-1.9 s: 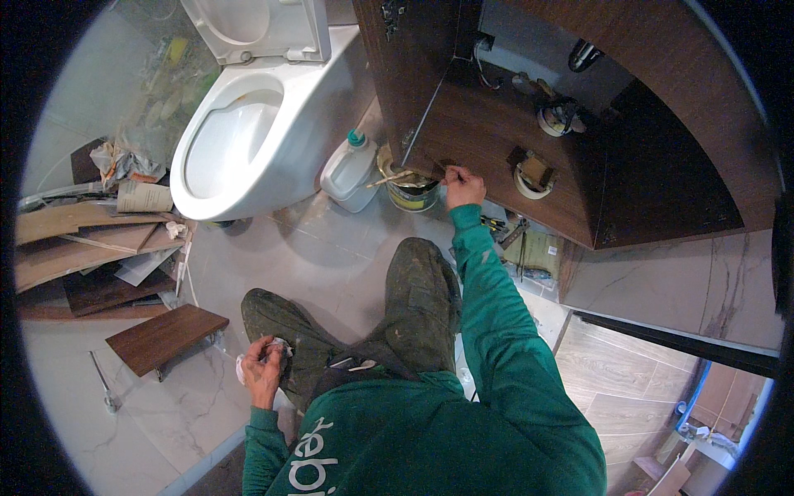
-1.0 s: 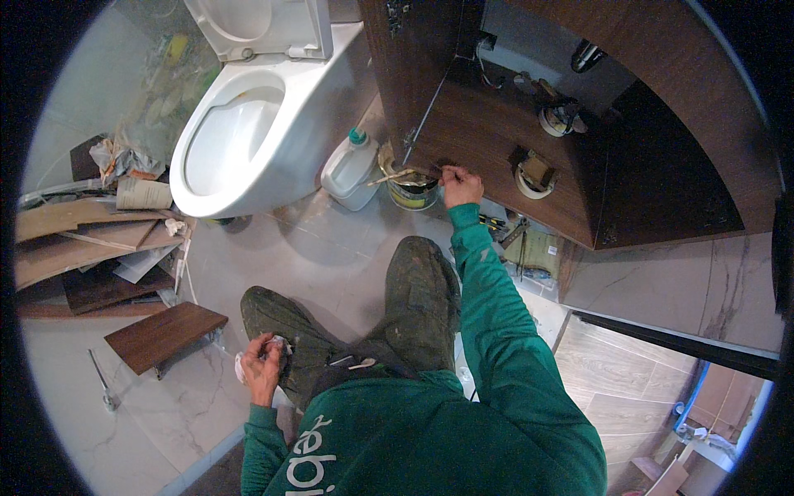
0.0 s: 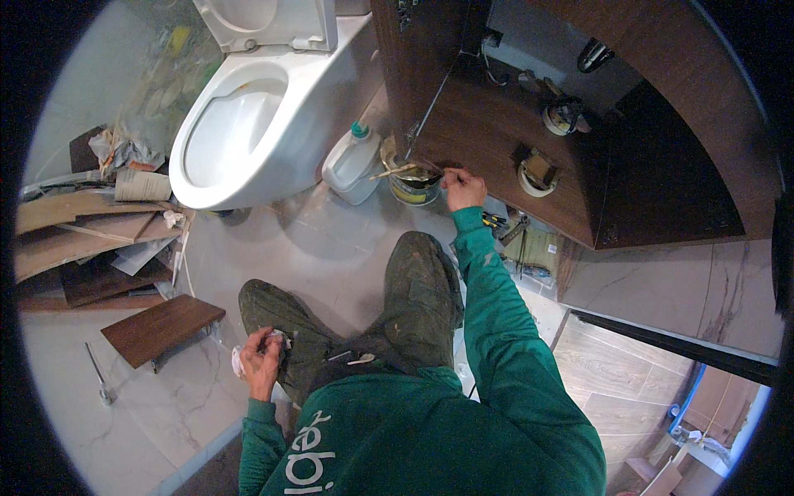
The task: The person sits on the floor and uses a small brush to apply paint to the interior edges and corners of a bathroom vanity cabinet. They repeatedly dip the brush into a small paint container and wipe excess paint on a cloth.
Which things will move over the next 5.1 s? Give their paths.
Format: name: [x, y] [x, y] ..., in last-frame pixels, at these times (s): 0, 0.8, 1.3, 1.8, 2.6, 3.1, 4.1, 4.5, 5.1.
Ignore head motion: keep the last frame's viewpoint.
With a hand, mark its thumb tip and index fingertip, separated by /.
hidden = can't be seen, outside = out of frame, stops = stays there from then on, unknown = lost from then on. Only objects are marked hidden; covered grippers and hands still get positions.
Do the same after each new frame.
small thin paintbrush: [437, 170] [436, 171] [438, 177] [438, 206] [233, 339] [238, 341] [246, 344] [236, 332] [250, 327]
crumpled stained white cloth: [258, 350] [258, 349] [257, 350] [258, 349] [265, 353] [266, 354] [265, 357] [261, 351] [284, 331]
left hand: [277, 338]/[271, 331] [276, 340]/[270, 330] [275, 342]/[270, 330] [273, 333]/[264, 322] [232, 322]/[259, 318] [237, 324]/[263, 322] [241, 328]/[265, 325] [230, 316]/[259, 311] [245, 312]/[257, 297]
right hand: [449, 172]/[448, 173] [451, 176]/[450, 176] [445, 180]/[444, 181] [446, 207]/[439, 206] [439, 164]/[433, 142] [437, 169]/[424, 143] [441, 189]/[424, 168] [459, 261]/[462, 261] [453, 275]/[451, 267]

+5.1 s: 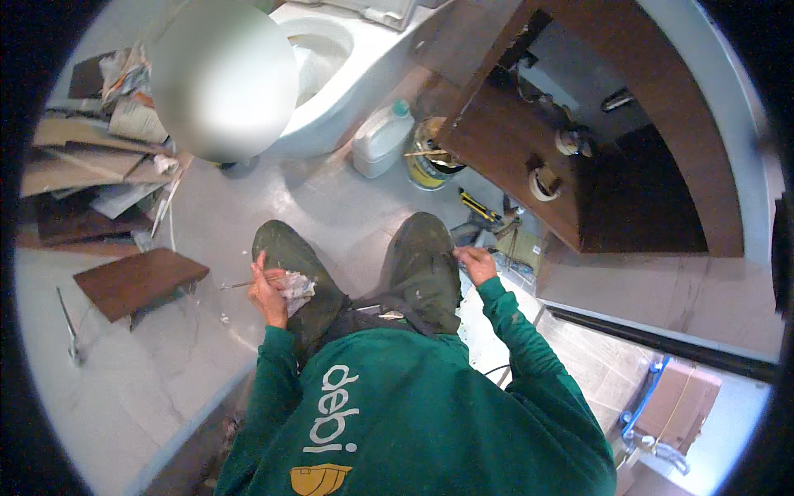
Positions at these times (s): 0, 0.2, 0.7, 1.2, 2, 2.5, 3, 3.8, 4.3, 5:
small thin paintbrush: [253, 284] [255, 266] [275, 245] [431, 201] [550, 232] [556, 233] [568, 213] [570, 196] [568, 214] [566, 218]
crumpled stained white cloth: [293, 290] [294, 286] [300, 306] [290, 261] [305, 259] stops
left hand: [252, 266]/[263, 252] [245, 247]/[262, 234] [267, 218]/[309, 220] [302, 245]/[294, 237] unknown
right hand: [457, 257]/[455, 250] [405, 252]/[406, 241] [293, 261]/[286, 243] [455, 229]/[452, 217] [566, 242]/[559, 235] [571, 241]/[565, 236] [573, 214]/[569, 215] [569, 191]/[570, 193] [574, 218]/[570, 215] [568, 225]/[568, 219]

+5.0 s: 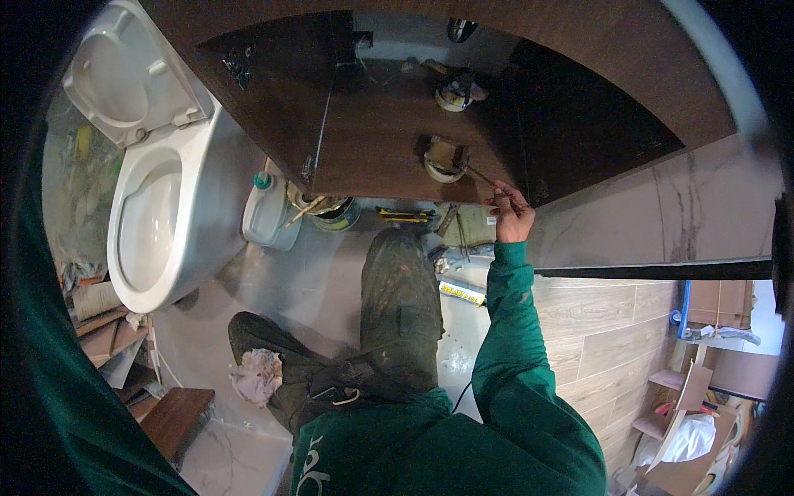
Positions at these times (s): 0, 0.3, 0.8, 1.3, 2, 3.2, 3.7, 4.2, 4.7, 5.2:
small thin paintbrush: [493, 185] [500, 201] [468, 213] [489, 245] [487, 333] [472, 348] [472, 362] [478, 349] [474, 341] [479, 336]
left hand: [246, 340]/[244, 334] [247, 294]/[242, 280] unknown
right hand: [499, 192]/[496, 184] [510, 203]/[504, 192] [507, 231]/[495, 218] [543, 276]/[531, 258] [537, 343]/[517, 317] [532, 377]/[517, 357] [531, 374]/[515, 355] [534, 359]/[517, 337] [531, 365]/[513, 347] [541, 359]/[522, 342]

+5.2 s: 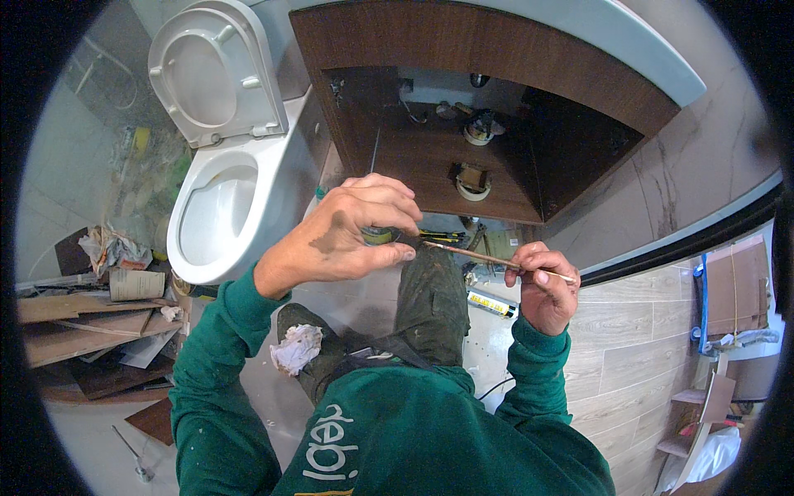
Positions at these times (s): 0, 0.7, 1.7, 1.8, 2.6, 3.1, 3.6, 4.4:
small thin paintbrush: [496, 260] [495, 263] [491, 268] [492, 267] [505, 255] [495, 241] [506, 238] [499, 180]
left hand: [402, 253]/[412, 234] [398, 257]/[412, 232] [405, 263]/[412, 250] [399, 261]/[406, 248] [304, 258]/[313, 239] [281, 293]/[279, 272] [303, 346]/[288, 327] [293, 360]/[286, 353]
right hand: [543, 277]/[527, 264] [539, 272]/[522, 261] [536, 275]/[519, 264] [538, 275]/[521, 264] [549, 264]/[533, 254] [535, 249]/[519, 241] [535, 244]/[523, 238] [503, 182]/[502, 180]

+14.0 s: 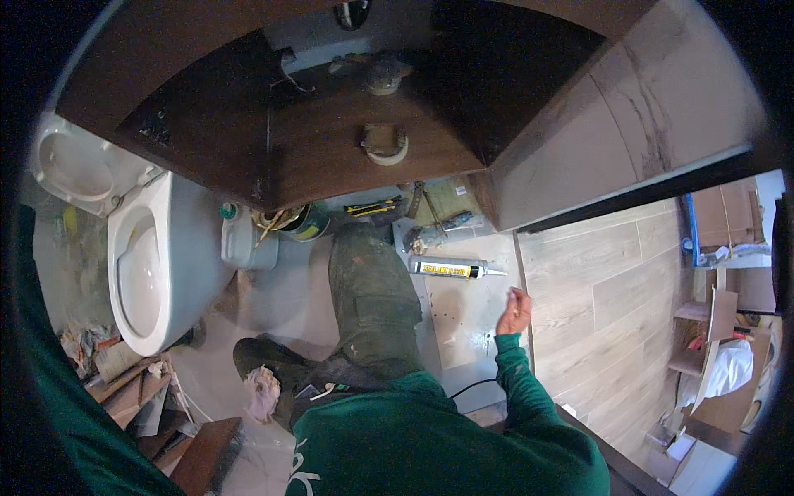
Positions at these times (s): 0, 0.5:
small thin paintbrush: [512, 296] [566, 312]
right hand: [516, 294]/[516, 288] [556, 307]/[562, 308]

